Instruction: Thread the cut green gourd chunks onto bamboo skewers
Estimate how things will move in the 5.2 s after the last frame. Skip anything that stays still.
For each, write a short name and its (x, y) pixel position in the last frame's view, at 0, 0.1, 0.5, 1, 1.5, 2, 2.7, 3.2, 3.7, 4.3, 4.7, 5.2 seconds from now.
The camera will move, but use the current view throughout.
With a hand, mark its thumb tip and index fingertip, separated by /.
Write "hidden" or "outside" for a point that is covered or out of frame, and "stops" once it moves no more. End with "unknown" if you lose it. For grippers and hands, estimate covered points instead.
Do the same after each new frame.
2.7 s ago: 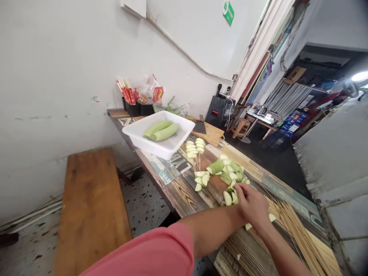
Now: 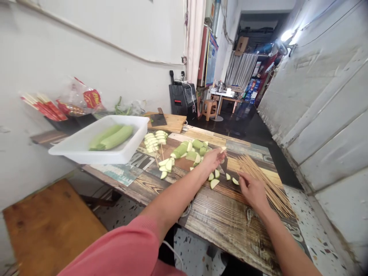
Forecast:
right hand: (241, 178)/(236, 173) (241, 178)/(237, 174) (240, 178)/(236, 171) (240, 178)/(235, 172) (240, 178)/(235, 171) (240, 178)/(235, 172) (239, 178)/(235, 171) (238, 178)/(234, 173) (235, 176)/(229, 176) stops

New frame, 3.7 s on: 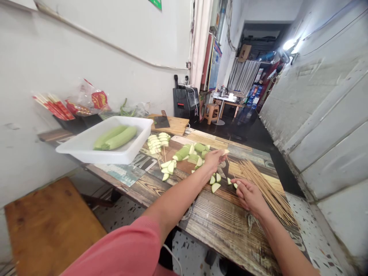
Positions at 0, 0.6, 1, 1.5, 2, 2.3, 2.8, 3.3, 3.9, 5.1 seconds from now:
bamboo skewer: (237, 179) (238, 180) (238, 179) (239, 181) (239, 181) (240, 184) (241, 180) (243, 178) (249, 177) (243, 178)
small half-moon gourd chunk: (226, 152) (228, 153) (228, 153) (228, 154) (228, 154) (229, 155) (234, 160) (239, 164) (246, 167) (241, 169)
left hand: (224, 150)/(225, 151) (227, 151)/(227, 152) (227, 151)/(227, 153) (227, 152)/(228, 154) (227, 153)/(228, 154) (228, 153)/(228, 155) (233, 156)/(232, 157) (239, 160)/(238, 162) (233, 160)/(234, 160) (224, 164)/(226, 162)
right hand: (236, 181)/(231, 180) (237, 182)/(233, 180) (238, 181)/(234, 181) (237, 180)/(232, 181) (237, 180)/(233, 180) (239, 179)/(233, 181) (237, 180)/(234, 177) (240, 177)/(237, 176) (247, 177)/(241, 175) (242, 178)/(238, 177)

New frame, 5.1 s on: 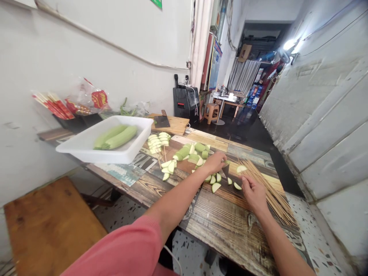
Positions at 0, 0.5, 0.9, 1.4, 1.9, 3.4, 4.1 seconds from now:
bamboo skewer: (244, 178) (242, 177) (240, 178) (234, 178) stops
small half-moon gourd chunk: (241, 169) (240, 170) (239, 171) (232, 173) stops
wide half-moon gourd chunk: (224, 159) (225, 159) (221, 156) (216, 152) (216, 150) (218, 151) (222, 153)
left hand: (224, 164)/(226, 162) (224, 159)/(223, 157) (223, 153)/(223, 153) (218, 150)/(217, 149) (215, 151)/(213, 145) (217, 149)/(215, 149) (221, 151)/(219, 150)
right hand: (242, 178)/(238, 177) (241, 179)/(237, 178) (240, 179)/(236, 179) (235, 183)/(231, 182) (234, 184)/(229, 183) (234, 183)/(229, 185) (235, 183)/(230, 182)

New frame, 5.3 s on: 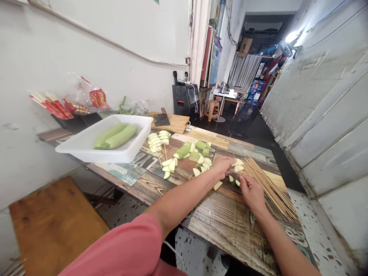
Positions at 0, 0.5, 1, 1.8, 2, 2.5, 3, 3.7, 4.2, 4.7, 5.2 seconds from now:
bamboo skewer: (241, 176) (252, 172) (248, 172) (235, 177) (235, 178) (235, 178) (235, 178) (236, 177) (237, 177) (237, 177) (237, 174)
small half-moon gourd chunk: (239, 169) (250, 165) (246, 166) (233, 172) (233, 173) (233, 173) (233, 173) (234, 172) (234, 171) (235, 171) (235, 168)
wide half-moon gourd chunk: (238, 163) (249, 158) (245, 160) (230, 166) (230, 167) (230, 167) (229, 167) (231, 166) (232, 166) (232, 165) (233, 162)
pale half-moon gourd chunk: (230, 164) (230, 164) (229, 163) (219, 148) (218, 147) (218, 148) (220, 148) (223, 148) (223, 148) (225, 150) (230, 155)
left hand: (238, 159)/(235, 160) (229, 165)/(233, 166) (231, 164)/(232, 162) (218, 147)/(217, 146) (218, 147)/(217, 146) (217, 146)/(215, 145) (219, 146)/(216, 146) (223, 147)/(221, 147) (223, 148)/(222, 147) (225, 149)/(223, 149) (230, 154)/(229, 153)
right hand: (240, 177)/(235, 176) (251, 173)/(246, 172) (247, 174)/(243, 173) (237, 181)/(233, 179) (237, 181)/(233, 180) (237, 182)/(232, 180) (237, 181)/(232, 180) (237, 181)/(233, 182) (237, 180)/(233, 181) (238, 181)/(235, 181) (238, 177)/(233, 177)

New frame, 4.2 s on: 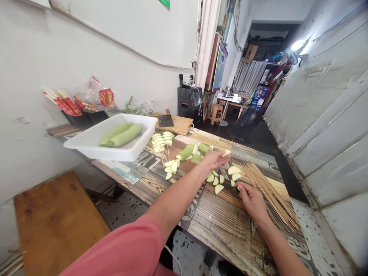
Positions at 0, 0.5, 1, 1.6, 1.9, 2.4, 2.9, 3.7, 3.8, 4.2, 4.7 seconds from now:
bamboo skewer: (239, 182) (239, 182) (239, 179) (241, 180) (241, 179) hidden hidden (251, 180) stops
small half-moon gourd chunk: (236, 176) (237, 176) (237, 173) (239, 175) (239, 172) hidden hidden (250, 174) stops
wide half-moon gourd chunk: (234, 170) (235, 170) (236, 167) (236, 168) (236, 166) hidden hidden (249, 167) stops
pale half-moon gourd chunk: (227, 153) (228, 154) (233, 160) (234, 160) (235, 160) hidden hidden (247, 161) stops
left hand: (225, 152)/(225, 151) (227, 153)/(226, 153) (233, 158)/(232, 157) stops

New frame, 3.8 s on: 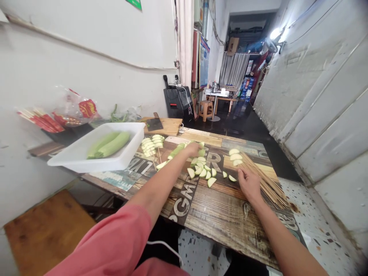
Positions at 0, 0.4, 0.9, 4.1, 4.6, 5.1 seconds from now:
bamboo skewer: (239, 168) (239, 167) (239, 168) hidden (231, 176) (231, 176)
small half-moon gourd chunk: (237, 163) (237, 163) (237, 163) hidden (230, 172) (230, 172)
wide half-moon gourd chunk: (236, 157) (235, 157) (235, 158) hidden (229, 167) (229, 167)
pale half-moon gourd chunk: (234, 152) (234, 152) (234, 152) hidden (226, 164) (226, 164)
cleaver with wooden handle: (154, 123) (154, 123) (154, 123) (146, 118) (158, 120) (179, 124)
left hand: (198, 157)/(203, 151) (201, 158)/(204, 151) (206, 151)/(200, 151) (163, 171)/(159, 173) (146, 150)/(153, 146) (173, 125)/(175, 127)
right hand: (239, 170)/(235, 170) (239, 170)/(234, 171) (239, 170)/(234, 171) (153, 116)/(156, 116) unknown

